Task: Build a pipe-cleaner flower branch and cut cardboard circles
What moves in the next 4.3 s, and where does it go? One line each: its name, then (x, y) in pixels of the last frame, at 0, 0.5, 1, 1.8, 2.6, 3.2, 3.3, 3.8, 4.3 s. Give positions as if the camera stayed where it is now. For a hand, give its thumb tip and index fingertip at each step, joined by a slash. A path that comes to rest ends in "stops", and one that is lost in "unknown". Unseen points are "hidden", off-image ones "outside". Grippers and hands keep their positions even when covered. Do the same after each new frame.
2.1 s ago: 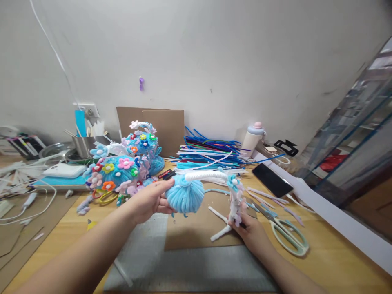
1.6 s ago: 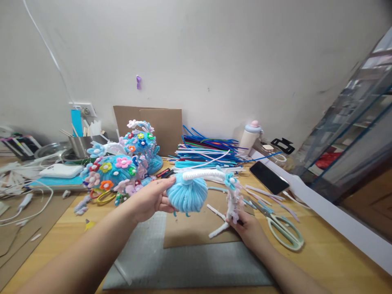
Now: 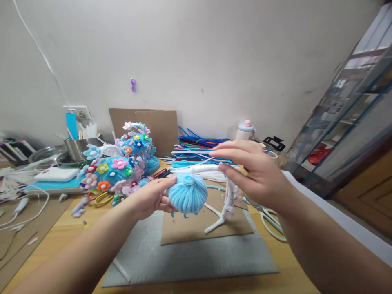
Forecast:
light blue pipe-cleaner flower dome: (188, 194) (187, 191) (188, 189) (191, 188) (192, 188) (192, 188) (192, 188) stops
left hand: (179, 178)/(182, 188) (178, 176)/(182, 186) (178, 174)/(182, 183) (181, 172)/(185, 182) (183, 171)/(184, 182) stops
right hand: (222, 167)/(211, 156) (201, 170)/(193, 171) (202, 171)/(194, 173) (209, 166)/(197, 174) (211, 166)/(198, 176) (215, 165)/(199, 176) (215, 164)/(199, 175) (198, 175)/(200, 176) (198, 179)/(195, 175)

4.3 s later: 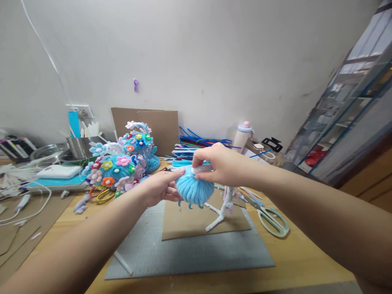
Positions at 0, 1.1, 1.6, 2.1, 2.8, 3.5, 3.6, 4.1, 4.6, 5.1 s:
light blue pipe-cleaner flower dome: (195, 186) (196, 188) (204, 192) (210, 196) (230, 198) (242, 201) (241, 205) (209, 207) (182, 198) (182, 186)
white pipe-cleaner branch stand: (228, 194) (227, 195) (225, 196) (219, 225) (222, 171) (216, 179) (218, 176) (223, 174) (205, 173) (223, 173)
left hand: (187, 169)/(187, 182) (185, 172)/(187, 186) (190, 187)/(190, 189) (200, 195)/(200, 193) (230, 204)/(223, 196) (243, 206)/(234, 195) (239, 210)/(230, 201) (207, 216)/(200, 202) (181, 206)/(176, 196) (183, 200)/(175, 186)
right hand: (199, 175)/(197, 171) (202, 176)/(199, 173) (208, 185)/(206, 179) (221, 178)/(210, 178) (243, 183)/(230, 177) (243, 171)/(248, 175) (244, 166)/(251, 167) (254, 160)/(257, 162) (235, 166)/(241, 167) (249, 170)/(253, 174)

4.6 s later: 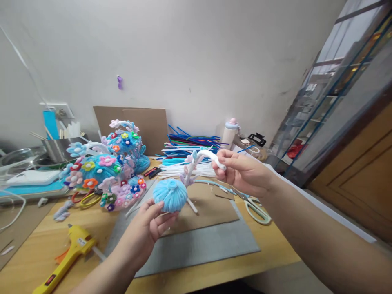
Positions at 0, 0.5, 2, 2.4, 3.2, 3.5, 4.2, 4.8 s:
light blue pipe-cleaner flower dome: (170, 195) (171, 183) (174, 172) (174, 172) (174, 172) (174, 172) (174, 172) (171, 186)
white pipe-cleaner branch stand: (190, 167) (208, 167) (216, 179) (216, 179) (215, 180) (215, 178) (217, 174) (215, 176)
left hand: (168, 202)/(164, 194) (172, 197)/(164, 184) (227, 162)/(227, 161) (227, 161)/(229, 162) (223, 161)/(226, 162) (223, 162)/(224, 162) (221, 161)/(222, 156) (169, 196)/(166, 187)
right hand: (218, 159)/(224, 160) (230, 162)/(235, 166) (233, 168)/(239, 186) (235, 167)/(242, 189) (230, 163)/(232, 186) (228, 175)/(244, 191) (230, 167)/(221, 166) (215, 163)/(211, 160)

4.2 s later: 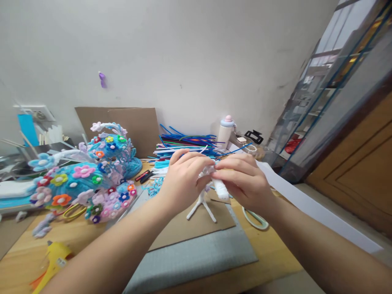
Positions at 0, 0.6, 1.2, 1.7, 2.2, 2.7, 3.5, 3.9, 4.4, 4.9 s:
light blue pipe-cleaner flower dome: (156, 187) (161, 195) (160, 197) (166, 202) (175, 196) (172, 198) (173, 197) (171, 195) (165, 181) (157, 189)
white pipe-cleaner branch stand: (207, 186) (205, 189) (202, 193) (200, 193) (201, 198) (201, 196) (200, 195) (200, 194) (199, 185) (197, 192)
left hand: (212, 170)/(213, 165) (160, 206)/(156, 196) (159, 207)/(158, 197) (154, 196)/(160, 203) (163, 183)/(168, 197) (163, 180)/(168, 193) (165, 179)/(169, 192) (161, 180)/(168, 191) (176, 218)/(176, 209) (196, 227)/(202, 208)
right hand: (222, 178)/(211, 178) (205, 173)/(200, 169) (204, 173)/(191, 169) (201, 173)/(184, 170) (198, 174)/(182, 172) (177, 176)/(177, 175) (179, 181)/(177, 177) (178, 179)/(176, 175) (175, 165)/(177, 160) (169, 173)/(167, 170)

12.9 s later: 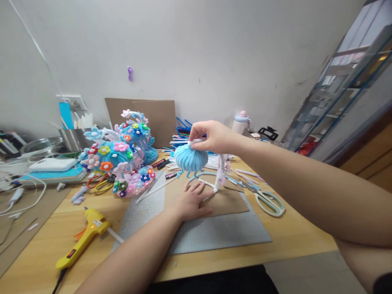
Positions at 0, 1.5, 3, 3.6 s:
light blue pipe-cleaner flower dome: (191, 158) (181, 171) (202, 200) (203, 199)
white pipe-cleaner branch stand: (221, 167) (220, 171) (221, 154) (221, 154)
left hand: (212, 211)/(215, 191) (186, 184)/(176, 160) (164, 182)/(161, 187) (190, 204)/(196, 200)
right hand: (194, 146)/(192, 142) (202, 143)/(199, 139) (208, 223)/(205, 183) (203, 222)/(204, 184)

